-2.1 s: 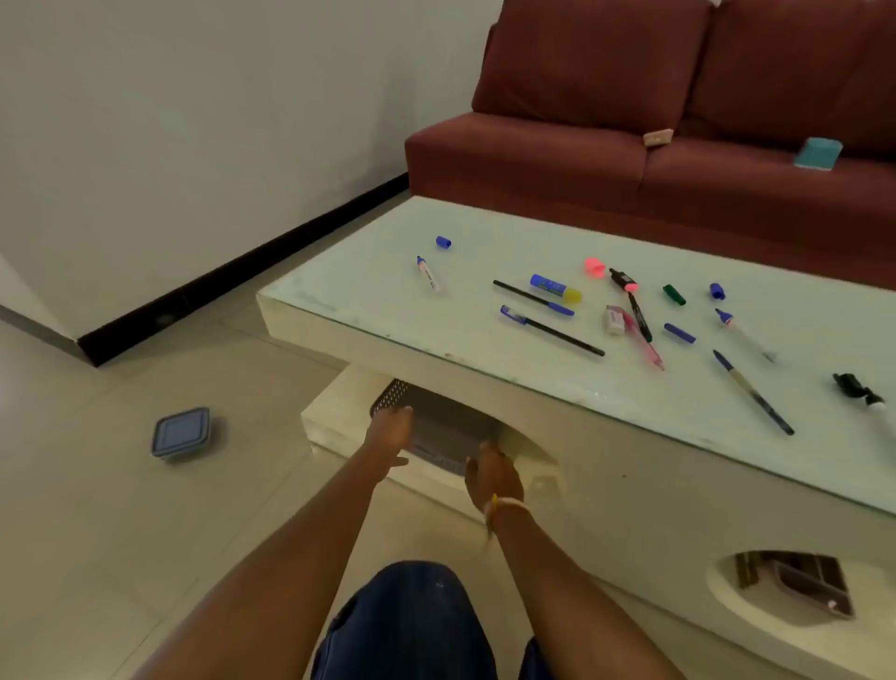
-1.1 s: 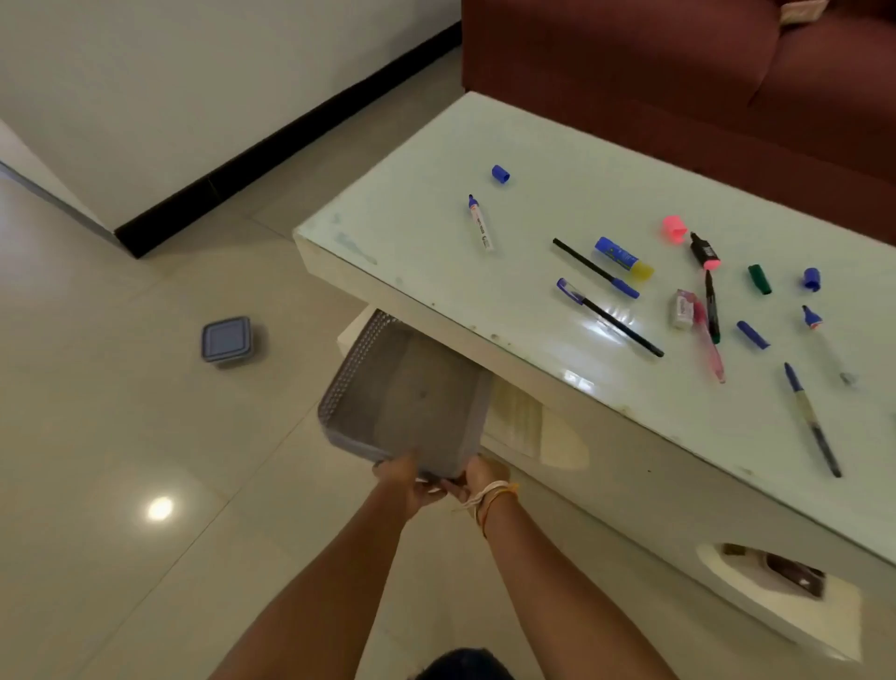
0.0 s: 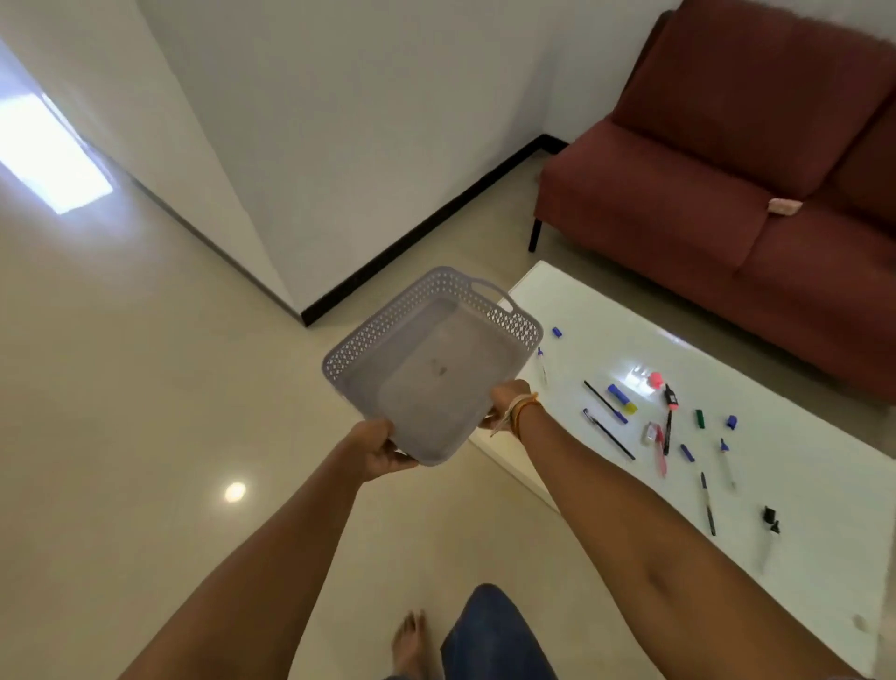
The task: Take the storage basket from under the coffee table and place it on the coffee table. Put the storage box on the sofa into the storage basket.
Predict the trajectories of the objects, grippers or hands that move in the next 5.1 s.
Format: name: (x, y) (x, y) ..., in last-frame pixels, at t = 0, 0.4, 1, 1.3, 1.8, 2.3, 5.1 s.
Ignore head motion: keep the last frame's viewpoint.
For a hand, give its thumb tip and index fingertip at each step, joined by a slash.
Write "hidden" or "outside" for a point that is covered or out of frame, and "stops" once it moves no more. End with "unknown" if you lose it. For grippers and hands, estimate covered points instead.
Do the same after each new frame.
gray perforated storage basket: (434, 365) (505, 291) (574, 283) (572, 292) stops
left hand: (406, 430)/(412, 413) (465, 325)/(458, 314) (518, 275)/(507, 273) (503, 270)/(498, 270) (483, 240)/(474, 228) (429, 181)/(426, 174) (735, 174)/(735, 177)
right hand: (494, 397)/(485, 392) (532, 317)/(532, 315) (562, 300)/(564, 309) (563, 310)/(567, 316) (516, 273)/(514, 271) (463, 208)/(461, 208) (778, 195)/(777, 196)

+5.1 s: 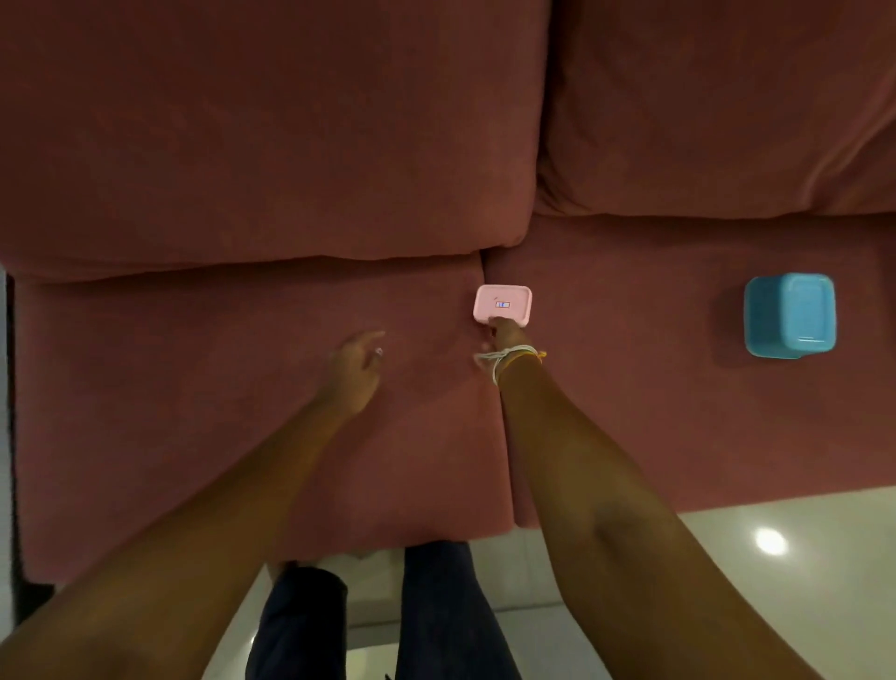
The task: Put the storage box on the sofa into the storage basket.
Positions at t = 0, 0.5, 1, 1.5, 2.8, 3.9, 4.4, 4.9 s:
small pink storage box: (503, 304) (490, 327) (420, 384) (566, 336) (738, 363) outside outside outside
teal storage box with pale lid: (790, 315) (790, 315) (790, 315) (790, 315) (753, 381) outside outside outside
left hand: (373, 353)/(378, 336) (398, 347)/(402, 337) (416, 382)/(410, 366) (563, 339)/(541, 334) (716, 367)/(704, 366) outside outside outside
right hand: (484, 323)/(483, 319) (481, 331)/(478, 342) (445, 367)/(434, 386) (644, 358)/(625, 370) (810, 402)/(764, 404) outside outside outside

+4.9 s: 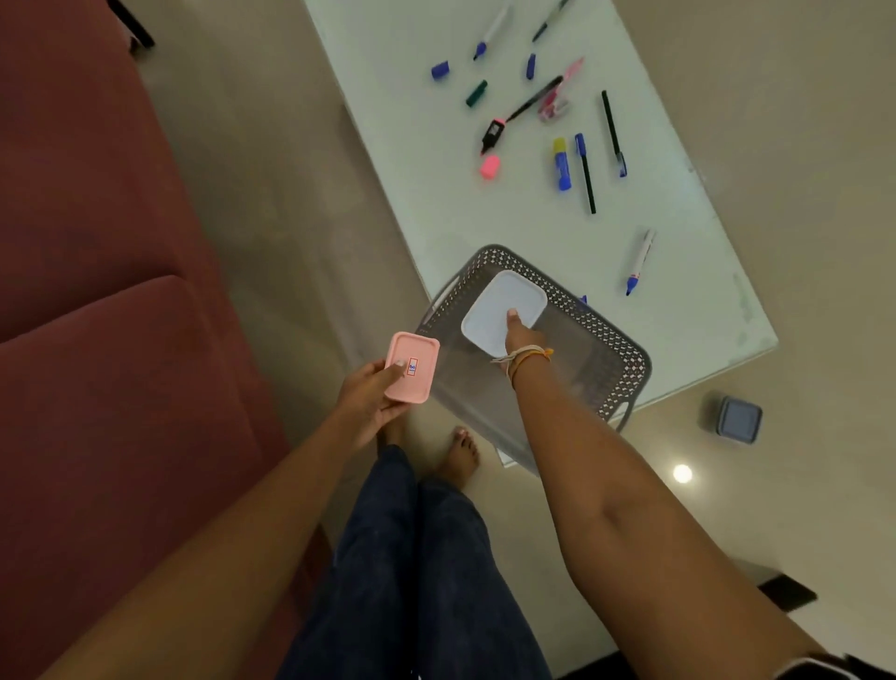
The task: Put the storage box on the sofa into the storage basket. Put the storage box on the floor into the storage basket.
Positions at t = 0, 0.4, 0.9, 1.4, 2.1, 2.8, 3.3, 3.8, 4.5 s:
small pink storage box: (412, 367) (413, 369) (454, 361) (447, 359) (440, 352) stops
teal storage box with pale lid: (503, 314) (491, 294) stops
left hand: (404, 369)/(404, 366) (404, 369)/(408, 367) (439, 365)/(447, 365) (403, 362)/(412, 342) (460, 408)/(477, 373) (654, 518)/(652, 472) (789, 530)/(777, 487) (804, 468)/(791, 441) (710, 415)/(706, 401)
right hand: (508, 307)/(512, 329) (506, 300)/(507, 314) (456, 363)/(464, 350) (450, 361)/(464, 361) (514, 437)/(523, 421) (710, 569)/(698, 546) (813, 582)/(794, 563) (823, 501)/(808, 494) (728, 433)/(722, 439)

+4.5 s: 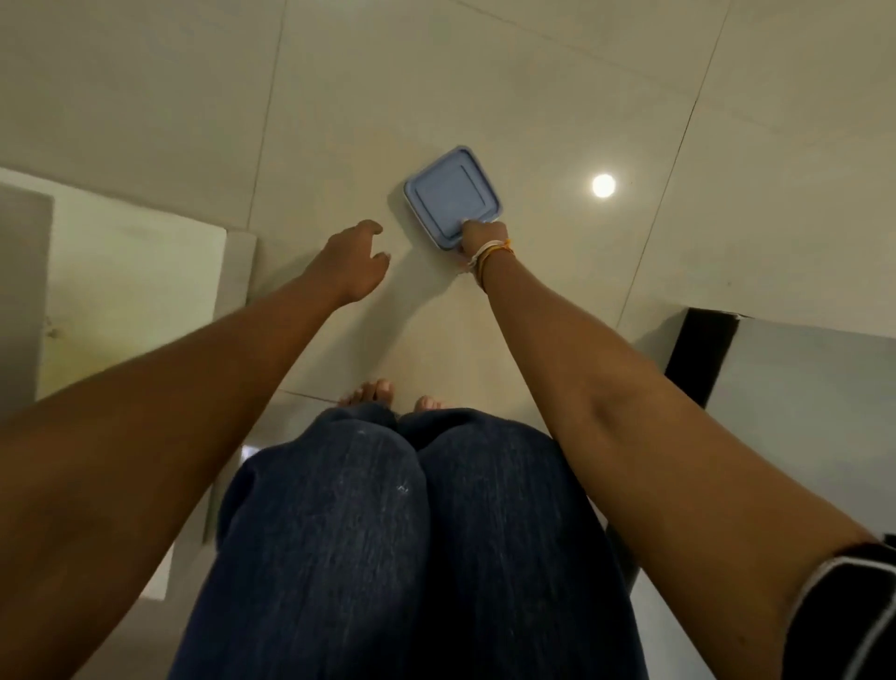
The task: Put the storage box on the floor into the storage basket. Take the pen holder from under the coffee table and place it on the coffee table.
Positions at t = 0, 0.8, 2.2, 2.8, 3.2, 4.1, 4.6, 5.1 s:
square blue-gray storage box: (452, 198) (283, 571) outside outside stops

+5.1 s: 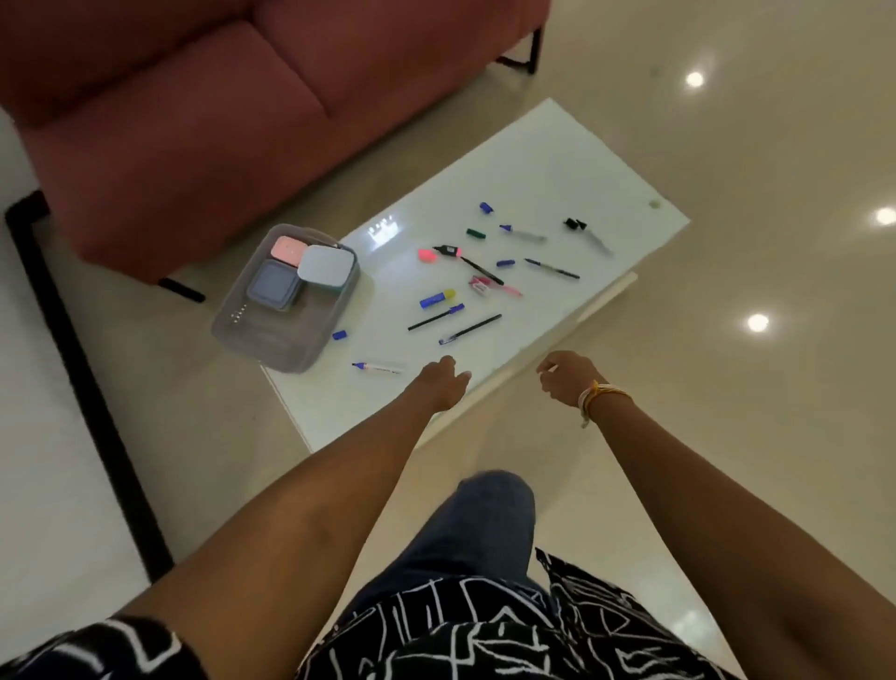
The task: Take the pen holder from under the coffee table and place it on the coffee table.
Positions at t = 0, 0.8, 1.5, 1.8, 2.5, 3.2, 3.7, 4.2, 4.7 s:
pinkish-brown compartment pen holder: hidden hidden (606, 291) (606, 291) (606, 291) (598, 286) (615, 324) (570, 369) (501, 409)
left hand: (471, 370)/(452, 362) (549, 318)/(524, 327) (571, 343)/(544, 336) (536, 346)/(512, 335) (566, 330)/(541, 320) (581, 312)/(557, 302) (584, 316)/(567, 301) (547, 365)/(540, 361) (480, 417)/(487, 420)
right hand: (553, 367)/(547, 374) (614, 286)/(608, 295) (588, 315)/(568, 300) (543, 328)/(526, 311) (578, 335)/(573, 336) (599, 296)/(598, 295) (629, 323)/(627, 329) (585, 358)/(583, 361) (520, 389)/(520, 390)

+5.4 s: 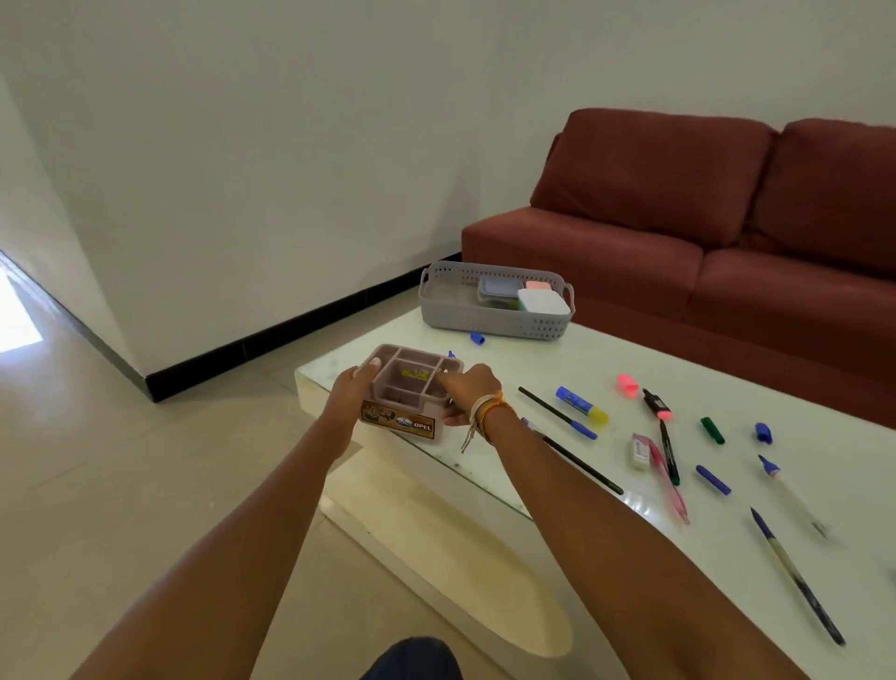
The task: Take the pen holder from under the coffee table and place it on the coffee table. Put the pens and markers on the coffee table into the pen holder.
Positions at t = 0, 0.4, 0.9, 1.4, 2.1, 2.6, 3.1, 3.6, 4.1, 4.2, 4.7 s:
pinkish-brown compartment pen holder: (409, 391) (398, 370) stops
white marker with blue tip: (452, 358) (452, 358) (452, 358) (452, 358) (458, 367) (479, 349) (483, 346) (519, 364) (513, 364) (511, 364) (503, 357)
blue marker cap: (477, 338) (477, 338) (477, 338) (477, 338) (477, 338) (477, 338) (483, 335) (546, 326) (525, 347) (523, 344) (509, 336)
left hand: (377, 363)/(392, 372) (428, 415)/(390, 391) (437, 434)/(394, 403) (436, 430)/(397, 407) (446, 439)/(439, 439) (485, 342)/(486, 347) (482, 339)/(495, 345) (527, 358)/(525, 354) (521, 356)/(522, 362) (515, 355)/(518, 365) (507, 352)/(513, 364)
right hand: (436, 375)/(443, 386) (456, 418)/(458, 402) (454, 434)/(455, 427) (465, 410)/(465, 407) (451, 380)/(466, 371) (502, 356)/(502, 363) (484, 340)/(490, 343) (539, 329)/(536, 324) (529, 333)/(524, 336) (529, 333)/(522, 335) (507, 338)/(507, 329)

